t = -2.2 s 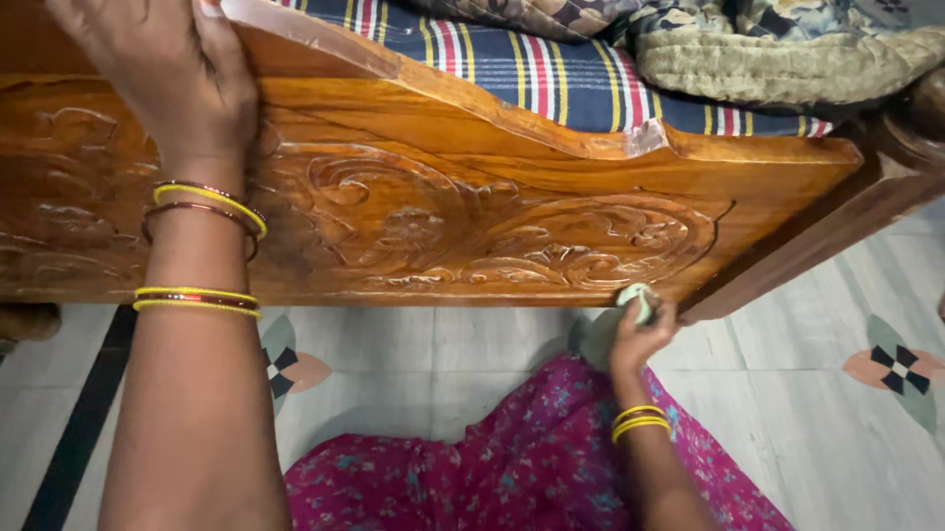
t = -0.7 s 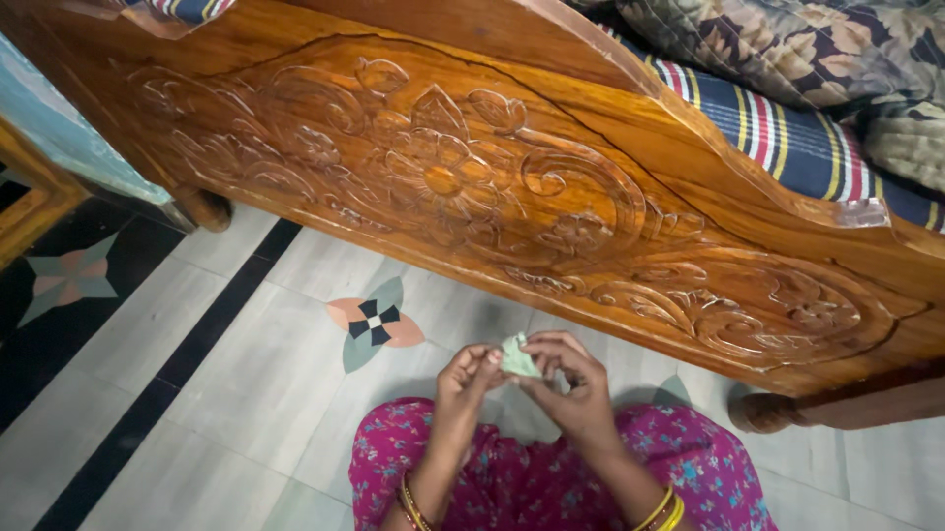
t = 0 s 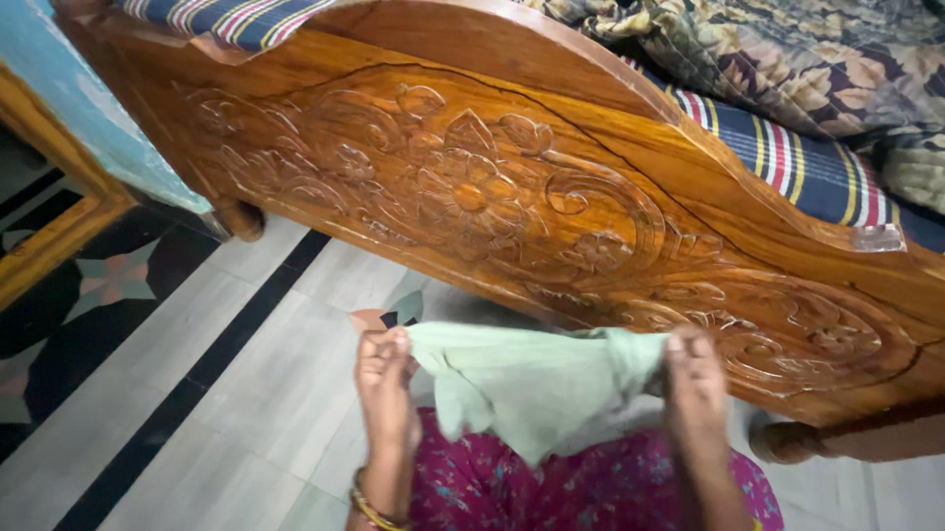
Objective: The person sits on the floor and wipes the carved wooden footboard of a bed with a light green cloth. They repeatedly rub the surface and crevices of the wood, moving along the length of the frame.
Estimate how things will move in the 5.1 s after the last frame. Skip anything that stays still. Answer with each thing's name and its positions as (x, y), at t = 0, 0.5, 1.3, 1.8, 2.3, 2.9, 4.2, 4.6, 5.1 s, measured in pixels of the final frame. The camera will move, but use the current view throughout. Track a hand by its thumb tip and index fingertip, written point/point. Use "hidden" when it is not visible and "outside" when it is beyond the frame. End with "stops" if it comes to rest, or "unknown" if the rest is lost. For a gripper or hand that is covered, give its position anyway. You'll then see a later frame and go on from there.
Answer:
light green cloth: (529, 381) (552, 399) (540, 201) (457, 167) (476, 188) (460, 167) (544, 227) (526, 217) (523, 220)
left hand: (407, 339)/(406, 341) (536, 420)/(540, 386) (552, 176)/(530, 140) (524, 150)/(514, 135) (530, 181)/(516, 159) (512, 165)/(515, 130) (599, 224)/(599, 202) (564, 208)/(562, 173) (569, 213)/(564, 164)
right hand: (667, 347)/(657, 344) (555, 320)/(547, 310) (640, 38)/(621, 74) (621, 43)/(625, 70) (652, 21)/(622, 66) (644, 23)/(615, 71) (650, 26)/(618, 74) (655, 24)/(621, 72) (649, 28)/(616, 75)

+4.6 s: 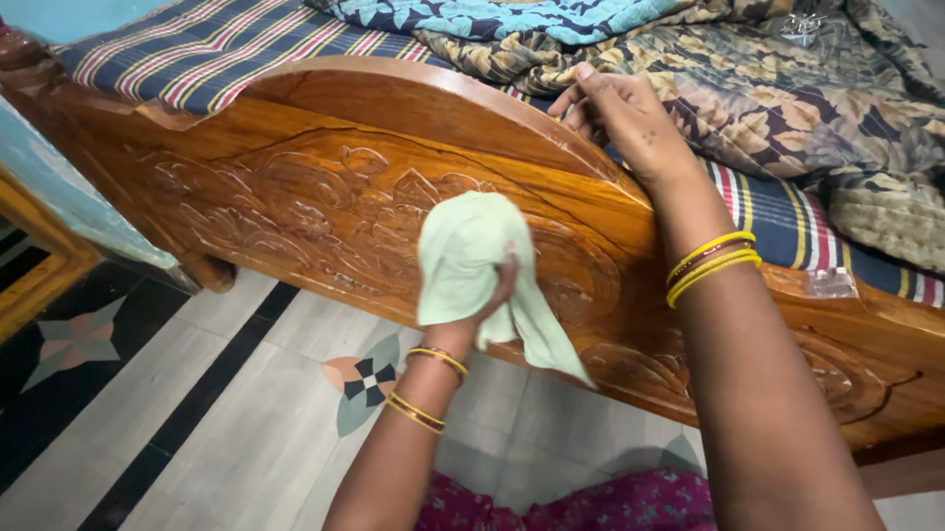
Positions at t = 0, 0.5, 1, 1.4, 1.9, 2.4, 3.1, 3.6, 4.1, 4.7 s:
light green cloth: (480, 268) (478, 271) (474, 409) (346, 212) (331, 169) (339, 172) (354, 169) (453, 241) (377, 186) (382, 212)
left hand: (519, 256)/(512, 221) (524, 260)/(513, 212) (472, 371)/(457, 359) (326, 197)/(315, 177) (340, 185)/(329, 149) (348, 186)/(335, 145) (386, 177)/(328, 153) (480, 240)/(467, 206) (397, 223)/(385, 173) (390, 249)/(378, 212)
right hand: (586, 70)/(560, 116) (579, 75)/(556, 120) (577, 74)/(556, 118) (575, 72)/(556, 117) (564, 81)/(550, 119) stops

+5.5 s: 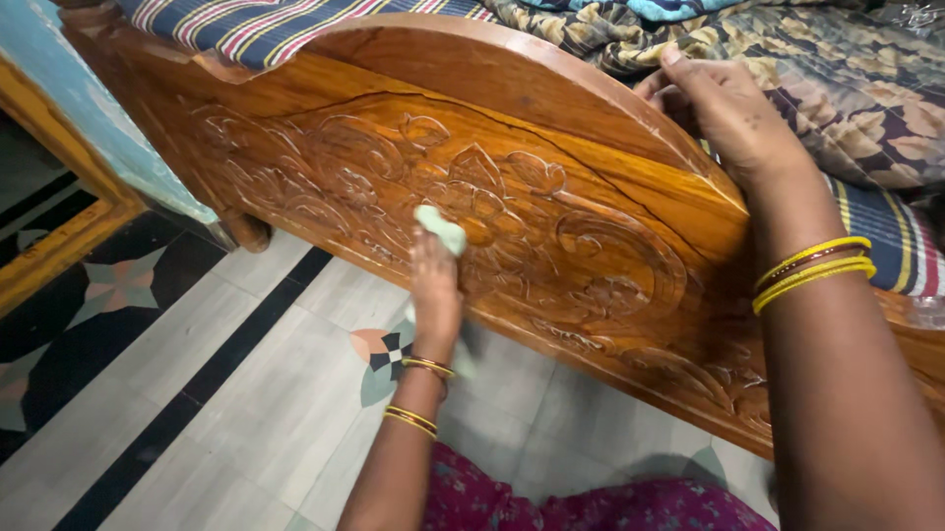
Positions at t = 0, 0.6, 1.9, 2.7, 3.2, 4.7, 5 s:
light green cloth: (443, 239) (527, 332) (501, 326) (500, 338) (604, 356) (533, 369) (572, 351)
left hand: (443, 275)/(443, 239) (524, 309)/(516, 282) (491, 326)/(470, 293) (558, 353)/(520, 306) (578, 348)/(548, 289) (600, 382)/(655, 368) (602, 393)/(652, 379)

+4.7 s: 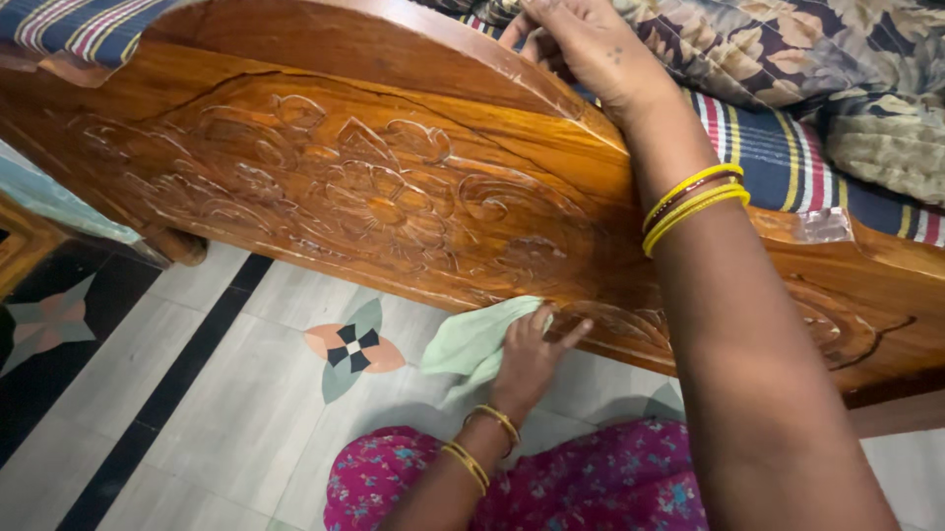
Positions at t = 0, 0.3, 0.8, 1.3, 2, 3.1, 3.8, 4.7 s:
light green cloth: (472, 339) (508, 315) (511, 321) (492, 382) (475, 334) (560, 354) (437, 305) (609, 360)
left hand: (540, 342)/(587, 321) (542, 352)/(585, 332) (521, 329)/(529, 308) (474, 396)/(430, 326) (420, 382)/(421, 365) (415, 375)/(421, 364) stops
right hand: outside/(512, 52) outside/(510, 52) outside/(531, 11) (485, 402)/(495, 360) (470, 308)/(482, 305) (557, 332)/(570, 330) (438, 318)/(436, 290) (593, 361)/(638, 353)

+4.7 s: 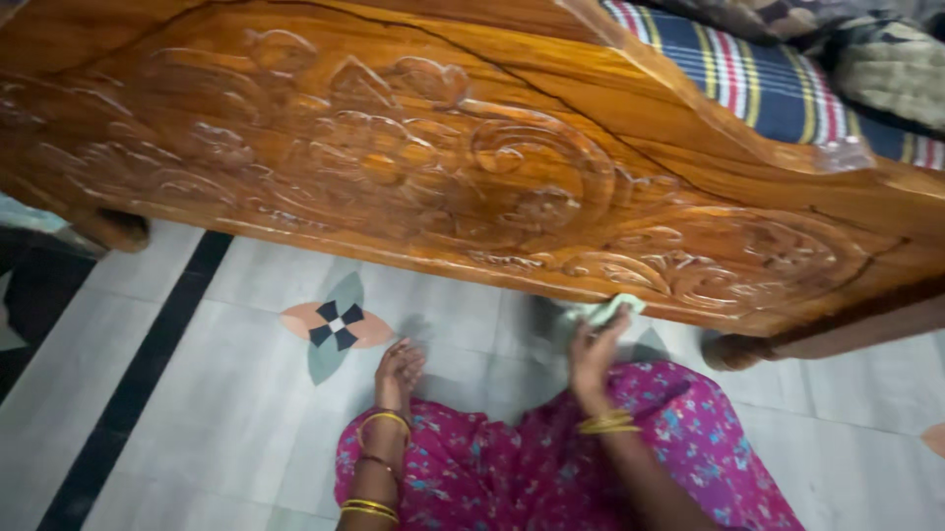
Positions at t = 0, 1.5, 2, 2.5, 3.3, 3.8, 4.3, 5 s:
light green cloth: (602, 316) (382, 353) (136, 101) (214, 79) (84, 77) (501, 108) (237, 153) (492, 191)
left hand: (400, 354)/(405, 341) (320, 340)/(313, 313) (178, 103)/(108, 92) (273, 107)/(223, 86) (139, 101)/(78, 80) (522, 130)/(565, 103) (251, 175)/(231, 145) (491, 215)/(526, 182)
right hand: (587, 319)/(630, 306) (480, 36)/(466, 15) outside outside outside outside outside outside

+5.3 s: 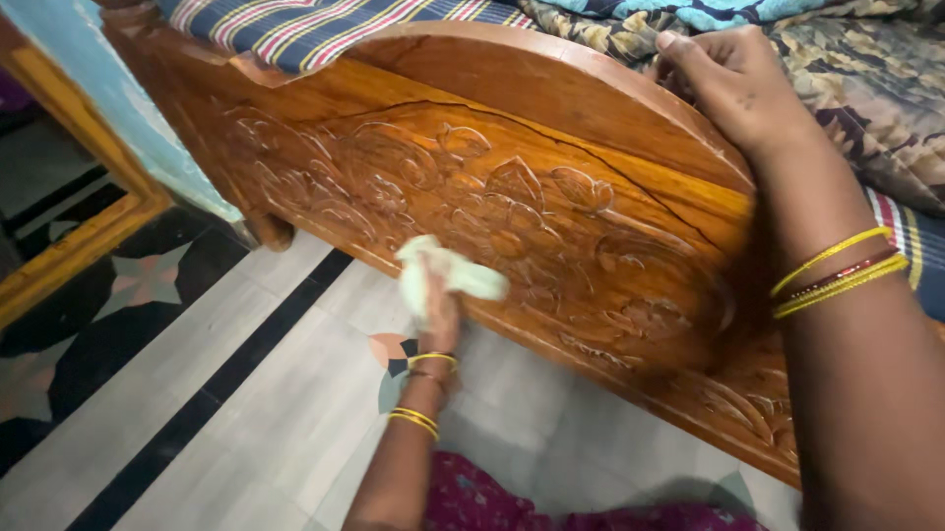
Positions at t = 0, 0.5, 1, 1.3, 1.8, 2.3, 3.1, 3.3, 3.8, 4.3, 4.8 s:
light green cloth: (443, 276) (396, 251) (428, 262) (373, 234) (447, 278) (444, 275) (560, 254) (459, 218) (561, 286) (365, 264) (440, 290)
left hand: (449, 279)/(433, 258) (425, 268)/(409, 255) (427, 258)/(421, 258) (376, 228)/(383, 230) (449, 270)/(443, 271) (453, 282)/(446, 281) (564, 261)/(597, 248) (461, 240)/(464, 210) (574, 313)/(582, 286) (378, 262)/(383, 263) (458, 294)/(452, 293)
right hand: (663, 44)/(663, 85) (659, 46)/(662, 87) (661, 40)/(659, 80) (650, 44)/(650, 85) (657, 40)/(659, 80) (649, 46)/(653, 84) (658, 45)/(655, 88) (649, 46)/(647, 86) (663, 37)/(660, 76) (646, 47)/(647, 67) (649, 45)/(651, 83)

